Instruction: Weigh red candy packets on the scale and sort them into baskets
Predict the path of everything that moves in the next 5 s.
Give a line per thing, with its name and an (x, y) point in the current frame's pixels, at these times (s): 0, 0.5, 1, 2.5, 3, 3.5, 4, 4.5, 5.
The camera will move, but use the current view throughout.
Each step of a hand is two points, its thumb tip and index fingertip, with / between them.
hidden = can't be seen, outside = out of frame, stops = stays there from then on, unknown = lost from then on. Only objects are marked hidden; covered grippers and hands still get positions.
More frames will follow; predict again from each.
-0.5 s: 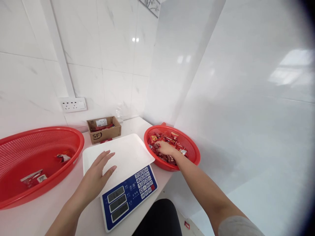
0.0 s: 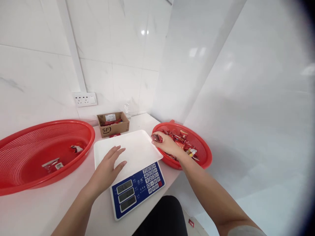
dark red candy packet: hidden (125, 157) (125, 155) hidden (112, 153) (112, 154) (111, 154) stops
red and white candy packet: hidden hidden (137, 158) (125, 158) stops
dark red candy packet: (157, 138) (139, 146) (139, 146) (138, 155) stops
red candy packet with white lettering: hidden hidden hidden hidden hidden (171, 147) (176, 138) (179, 140) (156, 145)
left hand: (124, 160)/(125, 149) (125, 165)/(127, 152) (132, 173)/(134, 160) (127, 165)/(128, 153) (127, 166)/(129, 155) (126, 166)/(127, 154) (125, 164)/(125, 153) (125, 165)/(125, 153) (126, 172)/(128, 161)
right hand: (152, 142)/(151, 136) (134, 152)/(132, 145) (134, 154)/(134, 137) (167, 152)/(164, 148) (172, 160)/(165, 158) (170, 151)/(170, 152) (174, 140)/(173, 137) (177, 142)/(176, 140) (152, 146)/(150, 143)

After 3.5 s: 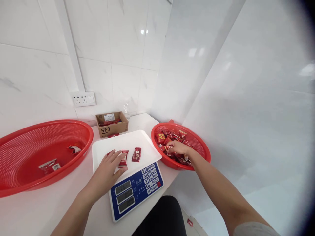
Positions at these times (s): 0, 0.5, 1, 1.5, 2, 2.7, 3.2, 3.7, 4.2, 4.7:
dark red candy packet: (110, 154) (110, 155) (110, 156) (109, 157) (110, 156) (110, 156) (111, 158) (112, 159) (113, 161) (114, 161)
red and white candy packet: (123, 159) (123, 159) (123, 159) (124, 159) (125, 166) (125, 169) (125, 169) (125, 166) (124, 166) (124, 162)
dark red candy packet: hidden hidden hidden (142, 145) (122, 150) stops
red candy packet with white lettering: (170, 147) (176, 139) (178, 140) (155, 145) (137, 143) (138, 141) (141, 146) stops
left hand: (125, 167)/(126, 155) (123, 165)/(124, 153) (123, 165)/(123, 153) (125, 173)/(127, 161) (124, 171)/(121, 178) (118, 168)/(123, 166) (118, 167)/(122, 164) (116, 165)/(120, 163) (117, 166)/(116, 153) (115, 166)/(118, 154)
right hand: (169, 152)/(169, 152) (173, 141)/(172, 137) (176, 142)/(175, 141) (151, 146)/(149, 144) (135, 144)/(132, 141) (139, 142)/(135, 137) (144, 145)/(139, 141) (131, 157)/(129, 153) (124, 158)/(120, 152) (130, 165)/(126, 156)

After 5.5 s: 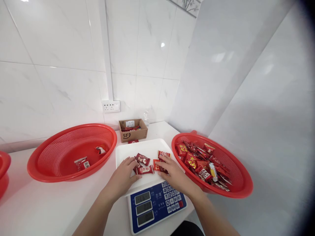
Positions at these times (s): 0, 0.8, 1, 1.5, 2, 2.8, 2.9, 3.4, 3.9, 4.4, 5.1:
dark red candy packet: (135, 168) (135, 166) (135, 165) (134, 167) (133, 169) (133, 169) (133, 169) (133, 169) (133, 169) (133, 168) (137, 159)
dark red candy packet: (163, 168) hidden hidden hidden (165, 166) (160, 170) (160, 169) (164, 166) (159, 162) (162, 165) (165, 154)
small orange-red candy packet: (157, 165) (156, 160) (156, 162) (157, 162) (159, 163) (154, 168) (154, 168) (152, 169) stops
red candy packet with white lettering: (164, 155) (164, 155) (164, 155) (164, 155) (164, 155) (164, 155) (164, 155) (163, 154) (152, 155) stops
left hand: (140, 174)/(141, 166) (141, 173)/(143, 168) (141, 171)/(143, 173) (142, 173)/(140, 177) (138, 172)/(137, 163) (140, 173)/(142, 163) (141, 174)/(145, 168) (138, 173)/(139, 159) (138, 174)/(138, 160) (137, 172)/(137, 160) (139, 173)/(143, 165)
right hand: (159, 172)/(155, 163) (155, 172)/(150, 168) (156, 171)/(151, 167) (157, 169)/(152, 165) (162, 168)/(158, 159) (158, 175)/(151, 167) (161, 173)/(153, 166) (165, 161)/(161, 152) (157, 165)/(152, 154) (165, 169)/(157, 162) (169, 156)/(161, 150)

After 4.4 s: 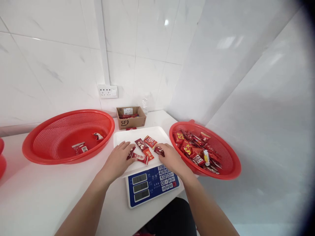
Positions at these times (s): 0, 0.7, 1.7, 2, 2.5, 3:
dark red candy packet: (131, 153) (134, 145) (132, 146) stops
dark red candy packet: (159, 151) (162, 141) (165, 175) (169, 184) (169, 204) outside
left hand: (135, 157)/(135, 146) (137, 158)/(140, 150) (160, 175)/(160, 167) (171, 188)/(171, 186) (170, 204)/(168, 204) outside/(169, 233)
right hand: (162, 155)/(154, 148) (166, 143)/(159, 137) (168, 176)/(163, 167) (169, 188)/(164, 181) (166, 208)/(166, 216) outside

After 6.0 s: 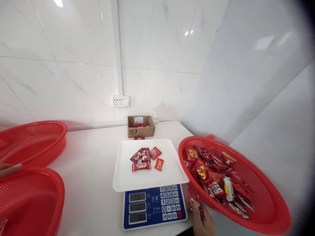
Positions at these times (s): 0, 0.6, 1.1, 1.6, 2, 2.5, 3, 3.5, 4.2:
dark red candy packet: (196, 205) (195, 203) (195, 197) (191, 194) (189, 191) stops
small orange-red candy packet: (159, 165) (159, 165) (159, 165) (159, 165) (159, 165) (159, 165) (166, 172) hidden hidden
red candy packet with white lettering: (155, 153) (155, 153) (155, 153) (155, 153) (154, 151) (157, 152) (168, 162) (166, 158) (166, 158)
right hand: (193, 202)/(189, 199) (192, 202)/(189, 200) (192, 193)/(190, 187) unknown

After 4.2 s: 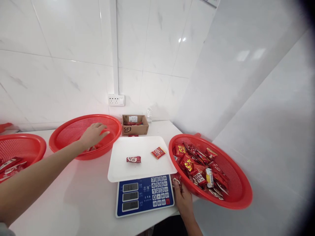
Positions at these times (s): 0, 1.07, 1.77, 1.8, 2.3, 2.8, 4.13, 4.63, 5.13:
dark red candy packet: (177, 182) (176, 180) (177, 180) (177, 181) (181, 195) (136, 153) stops
red candy packet with white lettering: (158, 153) (159, 151) (99, 138) stops
left hand: (111, 131)/(109, 130) (158, 156)/(161, 150) (103, 147)/(106, 140) (101, 148)/(104, 141) (109, 145)/(110, 136) (128, 157)/(130, 146) (127, 160)/(132, 150) (129, 162)/(134, 152) (129, 162)/(134, 153)
right hand: (175, 181)/(174, 175) (175, 181)/(174, 174) (174, 182)/(173, 176) (174, 181)/(173, 176) (175, 194)/(174, 196) (174, 160)/(172, 153) (174, 167)/(171, 162) (172, 158)/(171, 159) (178, 152)/(180, 155)

